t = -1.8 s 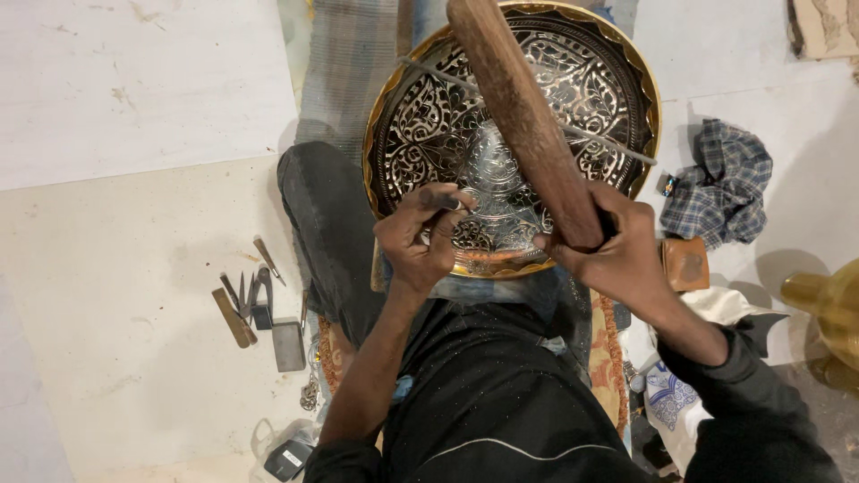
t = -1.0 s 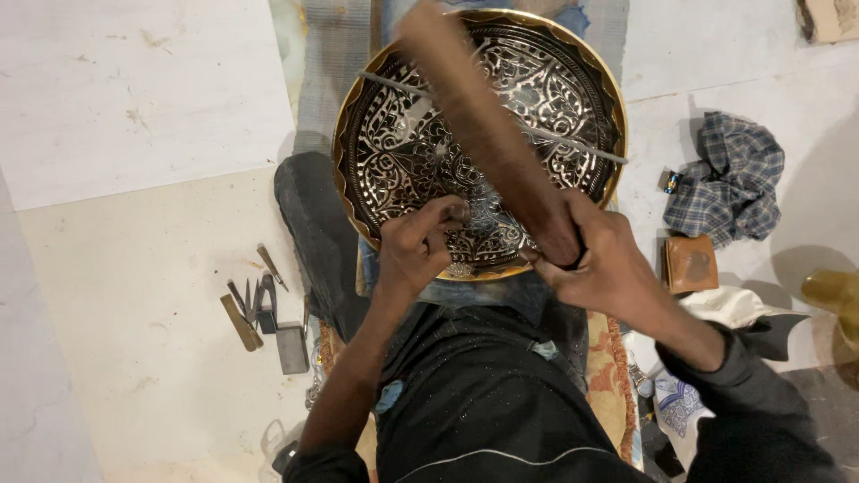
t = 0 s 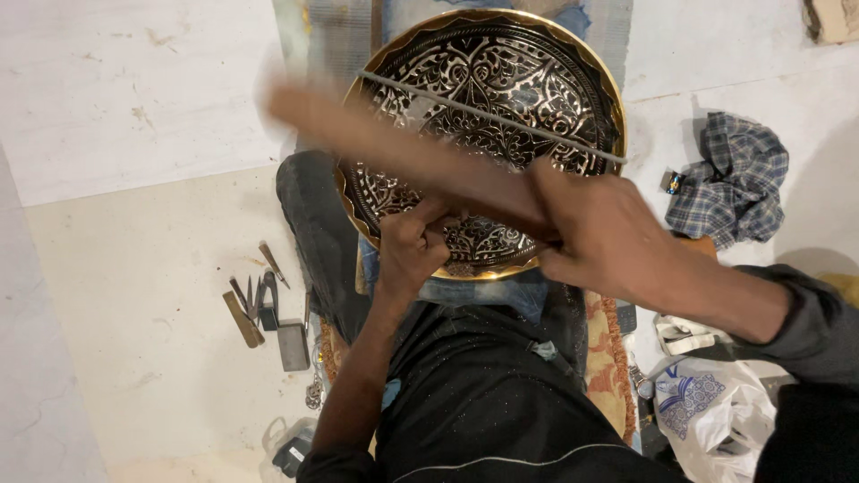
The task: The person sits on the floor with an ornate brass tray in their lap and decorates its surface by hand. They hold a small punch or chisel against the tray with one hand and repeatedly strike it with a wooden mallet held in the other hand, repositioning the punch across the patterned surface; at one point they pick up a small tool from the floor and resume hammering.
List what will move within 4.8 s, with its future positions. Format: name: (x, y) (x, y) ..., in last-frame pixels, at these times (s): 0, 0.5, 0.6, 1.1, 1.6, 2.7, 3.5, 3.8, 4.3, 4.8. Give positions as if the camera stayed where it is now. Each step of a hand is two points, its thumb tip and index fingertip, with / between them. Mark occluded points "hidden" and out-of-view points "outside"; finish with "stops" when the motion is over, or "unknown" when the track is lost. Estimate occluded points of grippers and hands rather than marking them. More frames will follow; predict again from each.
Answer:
wooden mallet stick: (419, 161) (403, 132) (426, 186) (428, 187) (425, 186) (595, 261) (577, 274) (582, 286) (575, 274) (593, 279)
small dark metal punch: (455, 210) (455, 209) hidden hidden hidden (262, 253) (515, 235) (512, 249) stops
left hand: (432, 220)/(457, 196) (433, 228)/(455, 196) (430, 218)/(453, 196) (431, 222)/(455, 196) (433, 224)/(455, 195) (287, 253)/(264, 241) (489, 233)/(526, 226) (479, 245)/(523, 242) (479, 239)/(524, 242) (487, 252)/(525, 247)
right hand: (543, 251)/(554, 196) (536, 237)/(549, 182) (560, 251)/(551, 204) (555, 248)/(552, 208) (553, 248)/(549, 202) (528, 322)/(547, 307) (546, 311)/(565, 309) (557, 307)/(569, 304) (593, 315)/(602, 312) (598, 314)/(606, 302)

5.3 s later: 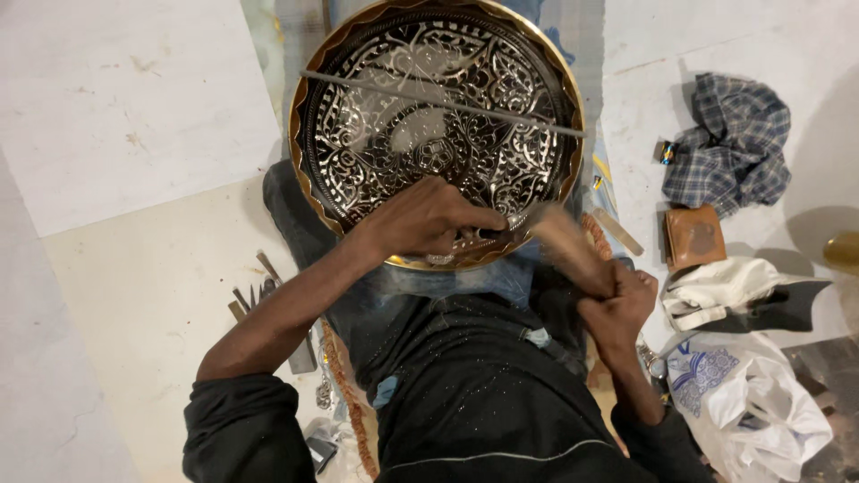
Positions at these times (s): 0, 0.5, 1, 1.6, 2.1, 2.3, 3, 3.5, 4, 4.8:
wooden mallet stick: (574, 252) (564, 257) (585, 260) (656, 271) (626, 280) (580, 247) (566, 256) (594, 255) (579, 249) (603, 248)
left hand: (465, 236)/(508, 228) (462, 233)/(507, 227) (455, 228)/(505, 217) (460, 224)/(507, 219) (464, 230)/(506, 218) (460, 230)/(507, 221) (456, 224)/(506, 219) (477, 225)/(516, 208) (461, 218)/(511, 217) (464, 210)/(512, 216)
right hand: (584, 298)/(594, 287) (581, 297)/(588, 284) (566, 286)/(592, 297) (593, 273)/(599, 275) (586, 270)/(598, 278) (586, 283)/(594, 279) (585, 291)/(598, 273) (566, 277)/(579, 272) (567, 279)/(583, 278) (590, 271)/(603, 273)

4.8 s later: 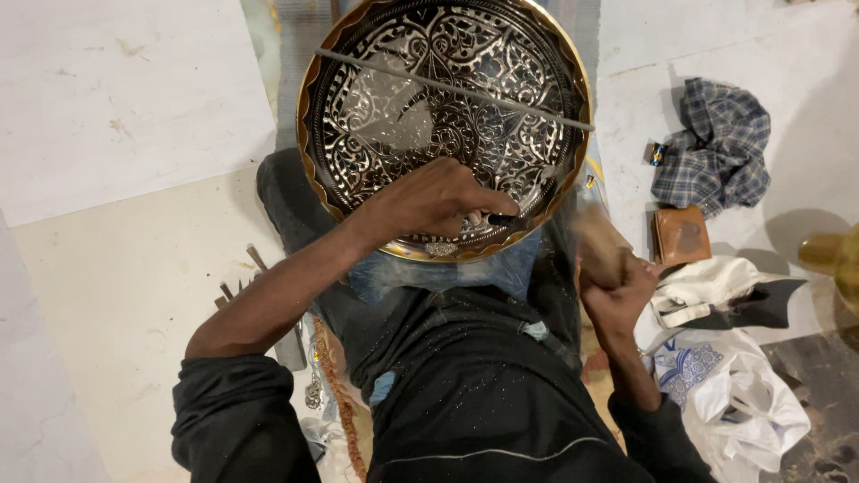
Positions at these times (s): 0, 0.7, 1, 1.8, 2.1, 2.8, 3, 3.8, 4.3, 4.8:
wooden mallet stick: (599, 246) (601, 255) (615, 277) (610, 263) (621, 276) (611, 257) (573, 239) (573, 231) (631, 269) (605, 262)
small dark metal punch: (503, 220) (504, 223) (503, 225) (501, 221) (503, 222) (502, 214) (502, 213) (503, 215) (503, 218) (483, 189)
left hand: (466, 205)/(515, 211) (464, 212)/(514, 215) (466, 211)/(514, 214) (469, 211)/(509, 209) (471, 217)/(516, 212) (464, 221)/(513, 204) (465, 220)/(511, 203) (461, 213)/(511, 202) (460, 212)/(516, 204) (461, 204)/(488, 175)
right hand: (586, 268)/(598, 270) (586, 273)/(596, 271) (585, 265)/(592, 279) (577, 273)/(592, 272) (589, 265)/(597, 265) (581, 270)/(593, 266) (595, 279)/(606, 269) (583, 267)/(595, 260) (588, 245)/(597, 252) (529, 281)/(538, 280)

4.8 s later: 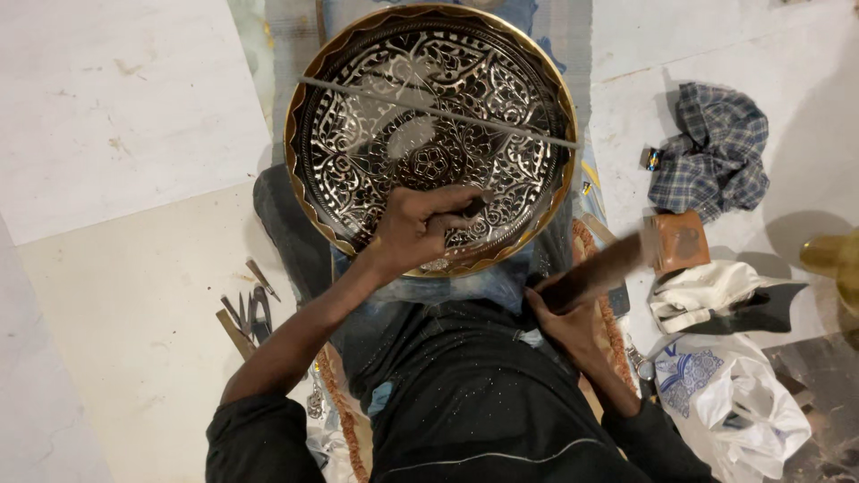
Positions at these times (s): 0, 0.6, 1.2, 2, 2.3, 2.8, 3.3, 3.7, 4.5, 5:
wooden mallet stick: (601, 271) (546, 185) (470, 185) (465, 171) (465, 179) (463, 167) (475, 156) (475, 148) (463, 142) (466, 125)
left hand: (454, 220)/(480, 192) (461, 221)/(479, 193) (442, 213)/(471, 191) (439, 218)/(471, 187) (438, 214)/(472, 191) (437, 221)/(467, 190) (436, 215)/(467, 190) stops
right hand: (526, 291)/(535, 289) (562, 273)/(578, 241) (568, 258)/(579, 218) (567, 255)/(576, 218) (567, 257)/(570, 205) (562, 251)/(565, 204) (564, 250)/(577, 208) (564, 243)/(573, 207) (559, 239)/(568, 192) (557, 230)/(567, 191)

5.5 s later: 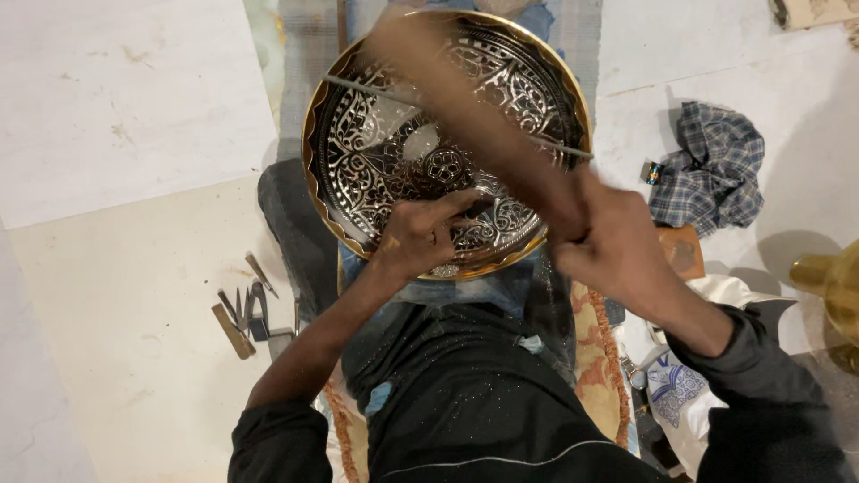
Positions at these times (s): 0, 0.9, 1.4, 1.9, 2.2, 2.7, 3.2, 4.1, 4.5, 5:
wooden mallet stick: (478, 126) (572, 184) (637, 265) (591, 237) (561, 231) (557, 227) (572, 218) (651, 271) (613, 247) (596, 220)
small dark metal punch: (479, 204) (468, 207) (514, 236) (522, 236) (513, 229) (509, 230) (514, 232) (514, 235) (515, 236) (523, 230)
left hand: (446, 224)/(472, 193) (463, 214)/(490, 188) (484, 215)/(523, 226) (485, 220)/(528, 229) (486, 216)/(529, 228) (485, 216)/(502, 217) (483, 215)/(519, 223) (486, 211)/(519, 225) (486, 207)/(521, 225) (490, 209)/(531, 222)
right hand: (561, 241)/(583, 201) (535, 263)/(554, 253) (548, 299)/(566, 296) (538, 299)/(558, 289) (554, 300)/(564, 292) (548, 289)/(561, 281) (541, 282)/(555, 269) (555, 269)/(570, 270) (546, 270)/(564, 270) (545, 275)/(559, 267)

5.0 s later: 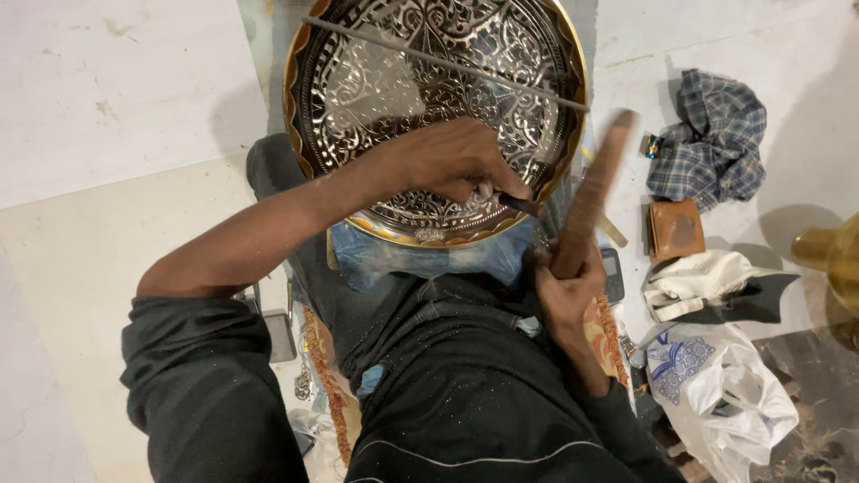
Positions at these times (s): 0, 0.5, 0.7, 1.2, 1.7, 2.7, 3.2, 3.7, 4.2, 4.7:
wooden mallet stick: (595, 195) (659, 253) (554, 214) (556, 204) (560, 207) (558, 180) (546, 127) (456, 130) (457, 137) (497, 130)
small dark metal punch: (519, 204) (514, 208) (510, 207) (511, 208) (512, 206) (456, 173) (456, 174) (458, 175) stops
left hand: (485, 183)/(527, 194) (487, 195)/(503, 203) (484, 193)/(509, 199) (496, 194)/(509, 202) (487, 174)/(525, 191) (426, 178)/(459, 151) (425, 185)/(456, 162) (418, 190)/(454, 164) (414, 188)/(453, 164) (424, 192)/(457, 167)
right hand: (542, 254)/(557, 245) (554, 255)/(567, 260) (538, 270)/(553, 256) (532, 261)/(547, 254) (531, 257)/(546, 246) (526, 274)/(549, 250) (541, 234)/(559, 206) (546, 232)/(566, 188) (546, 243)/(559, 197) (550, 236)/(569, 199)

